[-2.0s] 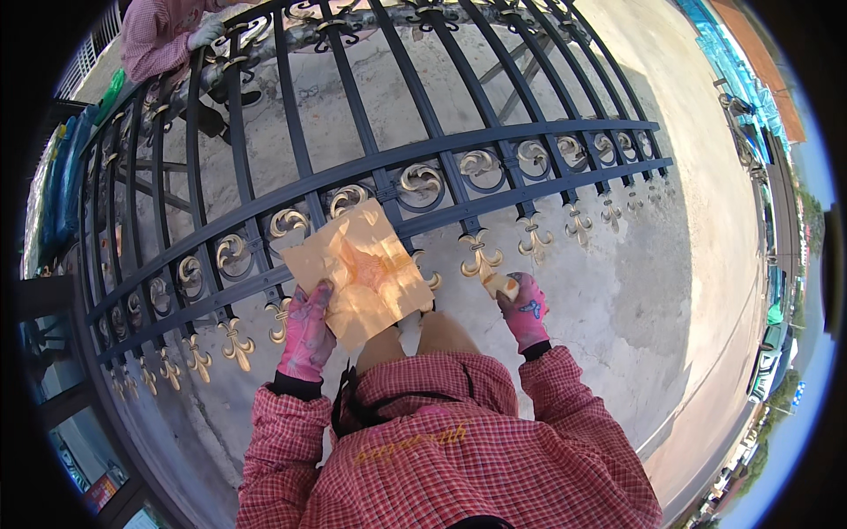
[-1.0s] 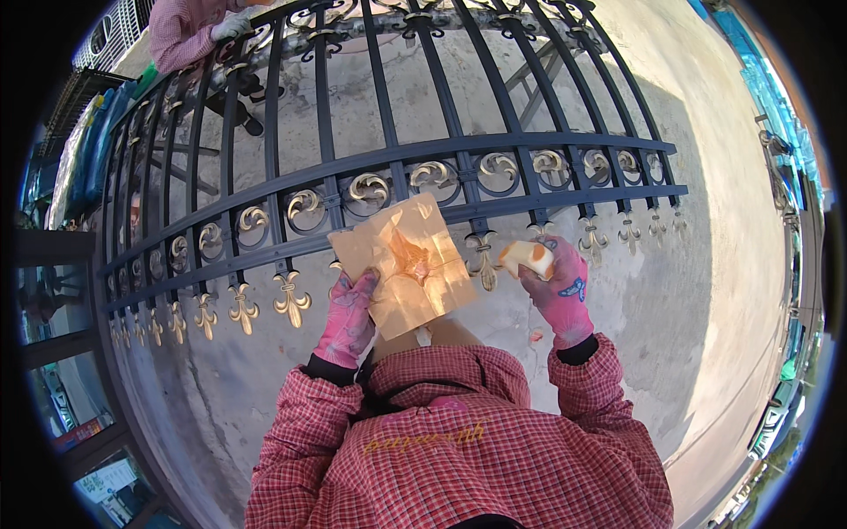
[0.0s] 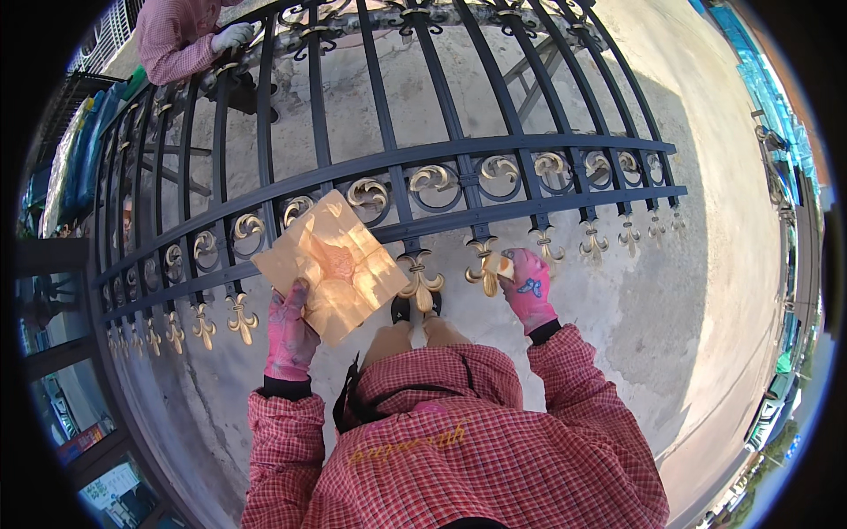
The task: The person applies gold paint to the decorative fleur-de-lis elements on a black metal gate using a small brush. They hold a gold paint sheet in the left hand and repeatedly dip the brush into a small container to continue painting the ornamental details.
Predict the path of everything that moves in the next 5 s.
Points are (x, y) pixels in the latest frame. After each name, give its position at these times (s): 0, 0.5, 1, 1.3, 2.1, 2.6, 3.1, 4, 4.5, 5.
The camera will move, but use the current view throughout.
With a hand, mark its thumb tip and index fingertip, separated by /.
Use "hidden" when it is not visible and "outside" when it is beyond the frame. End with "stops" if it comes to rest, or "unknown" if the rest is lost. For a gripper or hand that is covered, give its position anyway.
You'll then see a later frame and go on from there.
gold-smeared cardboard sheet: (331, 266) (310, 267) (313, 262) (314, 260) (324, 250) (423, 267) (510, 270) (412, 273) stops
small white paint sponge: (499, 266) (482, 272) (508, 252) (502, 252) (495, 290) (554, 275) (552, 279) (554, 281) (571, 245) (535, 269)
left hand: (301, 283)/(301, 263) (279, 284)/(281, 267) (281, 278)/(285, 260) (281, 276)/(282, 257) (291, 264)/(294, 247) (394, 282)/(395, 260) (488, 283)/(484, 270) (390, 296)/(383, 276) (394, 294)/(384, 274) (395, 291)/(385, 270)
right hand: (503, 277)/(507, 253) (488, 281)/(491, 259) (499, 262)/(512, 243) (501, 257)/(514, 241) (489, 304)/(502, 283) (545, 284)/(561, 263) (564, 279)/(563, 257) (557, 294)/(560, 270) (567, 259)/(573, 238) (542, 271)/(543, 247)

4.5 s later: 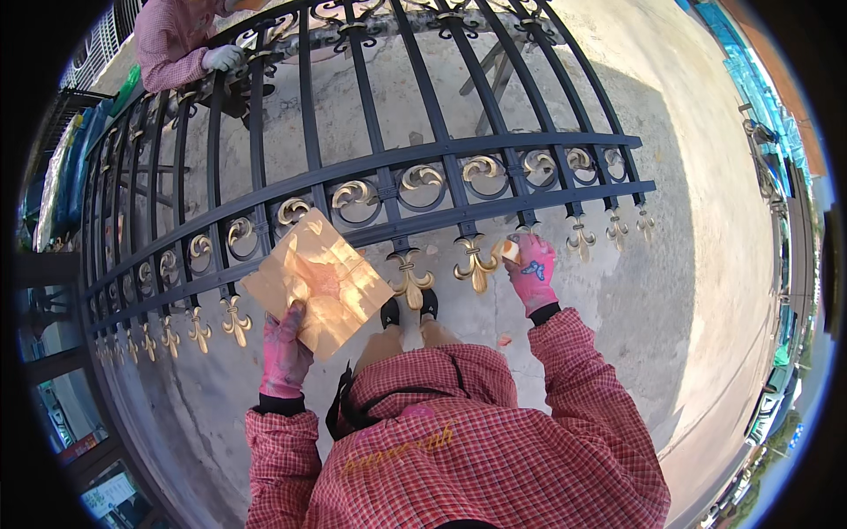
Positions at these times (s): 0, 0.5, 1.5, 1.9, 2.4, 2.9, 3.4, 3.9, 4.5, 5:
gold-smeared cardboard sheet: (319, 283) (321, 279) (309, 284) (304, 280) (305, 275) (421, 273) (468, 251) (454, 250) (436, 244) (426, 245)
small white paint sponge: (507, 250) (466, 277) (501, 244) (494, 247) (479, 262) (495, 270) (579, 249) (539, 273) (547, 251) (518, 260)
left hand: (297, 304)/(295, 286) (299, 302)/(297, 282) (286, 308)/(283, 285) (282, 303)/(283, 283) (283, 295)/(286, 277) (395, 285)/(398, 268) (445, 266)/(443, 252) (433, 263)/(426, 248) (414, 260)/(408, 243) (403, 261)/(396, 245)
right hand: (503, 265)/(507, 243) (475, 278)/(473, 254) (491, 252)/(503, 234) (481, 256)/(496, 239) (479, 270)/(492, 251) (492, 281)/(502, 251) (571, 265)/(580, 239) (544, 280)/(545, 257) (550, 264)/(551, 242) (522, 268)/(520, 247)

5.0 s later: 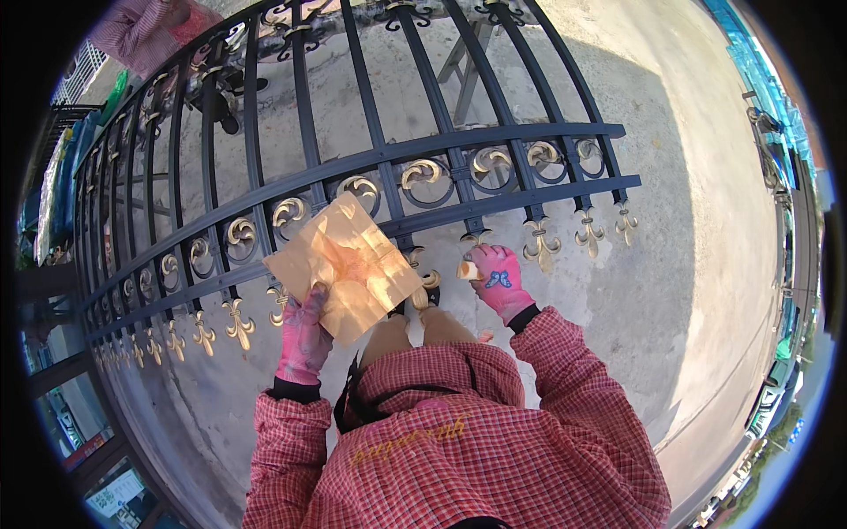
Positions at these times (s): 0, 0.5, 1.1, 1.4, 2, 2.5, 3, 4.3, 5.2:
gold-smeared cardboard sheet: (345, 267) (341, 262) (335, 259) (330, 256) (323, 257) (407, 251) (508, 256) (425, 244) (414, 239)
small white paint sponge: (468, 270) (500, 252) (498, 241) (489, 247) (494, 263) (546, 250) (553, 269) (546, 249) (547, 233)
left hand: (318, 287)/(318, 267) (313, 283)/(315, 263) (307, 278)/(310, 258) (300, 274)/(305, 257) (295, 271)/(303, 254) (381, 267)/(382, 251) (490, 269)/(485, 253) (401, 265)/(397, 250) (393, 258)/(387, 243)
right hand: (475, 278)/(471, 256) (491, 267)/(501, 245) (494, 249)/(505, 232) (478, 256)/(494, 239) (488, 274)/(500, 255) (540, 262)/(555, 239) (558, 279)/(560, 246) (543, 262)/(547, 237) (541, 244)/(553, 225)

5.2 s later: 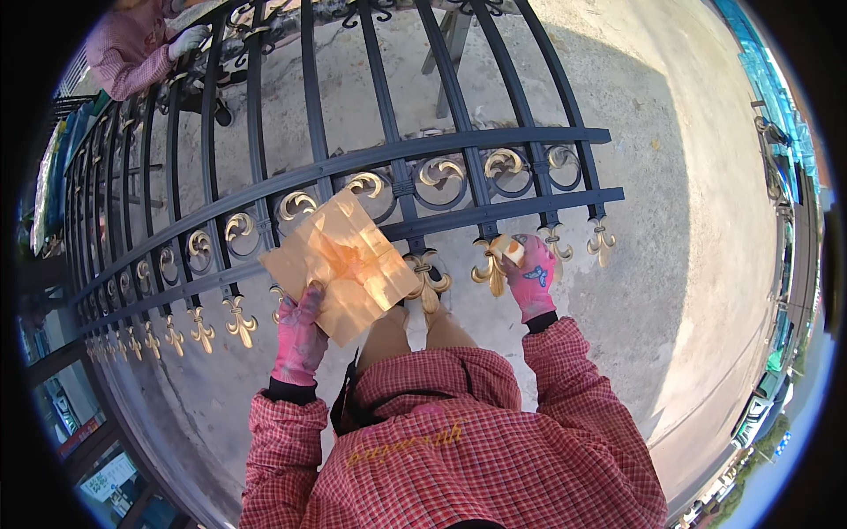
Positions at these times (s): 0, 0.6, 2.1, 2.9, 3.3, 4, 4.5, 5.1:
gold-smeared cardboard sheet: (341, 264) (341, 259) (427, 285) (460, 257) (443, 252) (427, 246) (435, 242) (424, 241)
small white paint sponge: (507, 249) (512, 248) (477, 305) (559, 255) (558, 256) (552, 278) (564, 261) (565, 236)
left hand: (315, 287)/(316, 267) (312, 279)/(313, 262) (405, 296)/(407, 278) (439, 273)/(434, 256) (421, 270)/(414, 251) (403, 261)/(401, 245) (410, 254)/(408, 239) (396, 260)/(396, 244)
right hand: (500, 260)/(514, 239) (498, 261)/(515, 241) (479, 320)/(492, 284) (565, 262)/(571, 240) (561, 265)/(563, 243) (552, 284)/(563, 262) (553, 269)/(568, 252) (554, 243)/(569, 229)

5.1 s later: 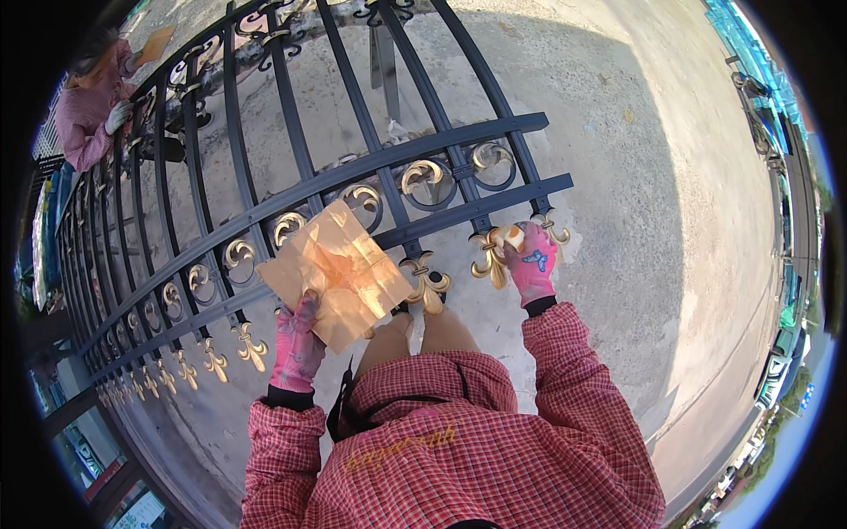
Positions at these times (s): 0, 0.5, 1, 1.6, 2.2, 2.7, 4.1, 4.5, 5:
gold-smeared cardboard sheet: (336, 274) (324, 273) (349, 268) (452, 253) (495, 253) (496, 258) (419, 271) (413, 269) (409, 267)
small white paint sponge: (511, 237) (492, 243) (571, 253) (538, 247) (586, 232) (578, 229) (553, 218) (563, 220) (540, 228)
left hand: (307, 297)/(313, 280) (297, 294)/(303, 280) (324, 287)/(327, 272) (428, 269)/(425, 257) (476, 268)/(470, 255) (470, 273)/(469, 259) (398, 295)/(394, 281) (392, 290)/(392, 278) (382, 287)/(383, 276)
right hand: (500, 246)/(514, 228) (484, 260)/(499, 239) (556, 261)/(572, 248) (545, 252)/(545, 230) (579, 250)/(589, 223) (578, 244)/(586, 219) (551, 228)/(561, 208) (555, 233)/(568, 214) (535, 238)/(549, 219)

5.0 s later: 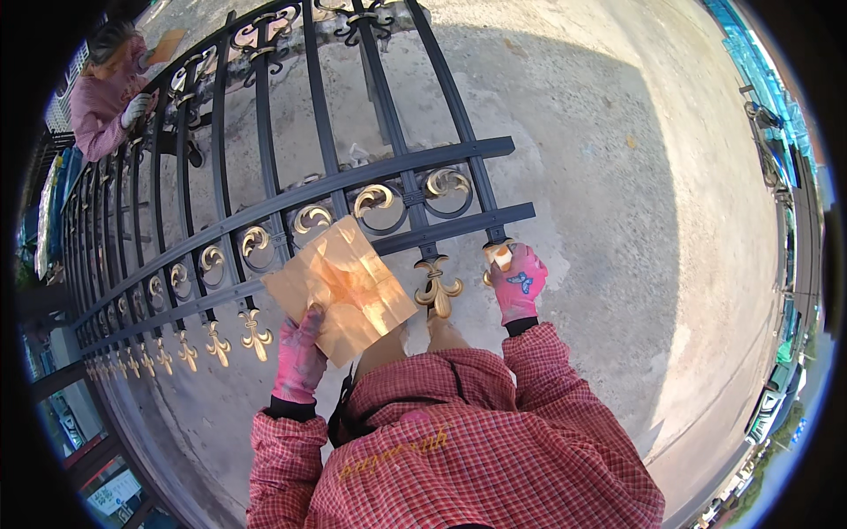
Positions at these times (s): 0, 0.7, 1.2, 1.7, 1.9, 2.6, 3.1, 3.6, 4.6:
gold-smeared cardboard sheet: (341, 290) (332, 289) (335, 290) (335, 299) (330, 301) (380, 185) (400, 175) (349, 206) (297, 231)
small white paint sponge: (499, 257) (507, 261) (543, 262) (528, 279) (525, 244) (544, 209) (555, 239) (489, 229) (490, 195)
left hand: (312, 307)/(319, 296) (305, 308)/(311, 297) (306, 309)/(309, 295) (312, 322)/(313, 304) (310, 323)/(308, 305) (349, 245)/(347, 221) (383, 231)/(386, 201) (367, 238)/(365, 208) (277, 255)/(276, 240)
right hand: (492, 266)/(509, 248) (504, 269)/(520, 253) (534, 271)/(547, 258) (523, 287)/(534, 269) (523, 256)/(534, 234) (542, 226)/(553, 209) (547, 256)/(568, 230) (491, 252)/(510, 222) (485, 201)/(499, 183)

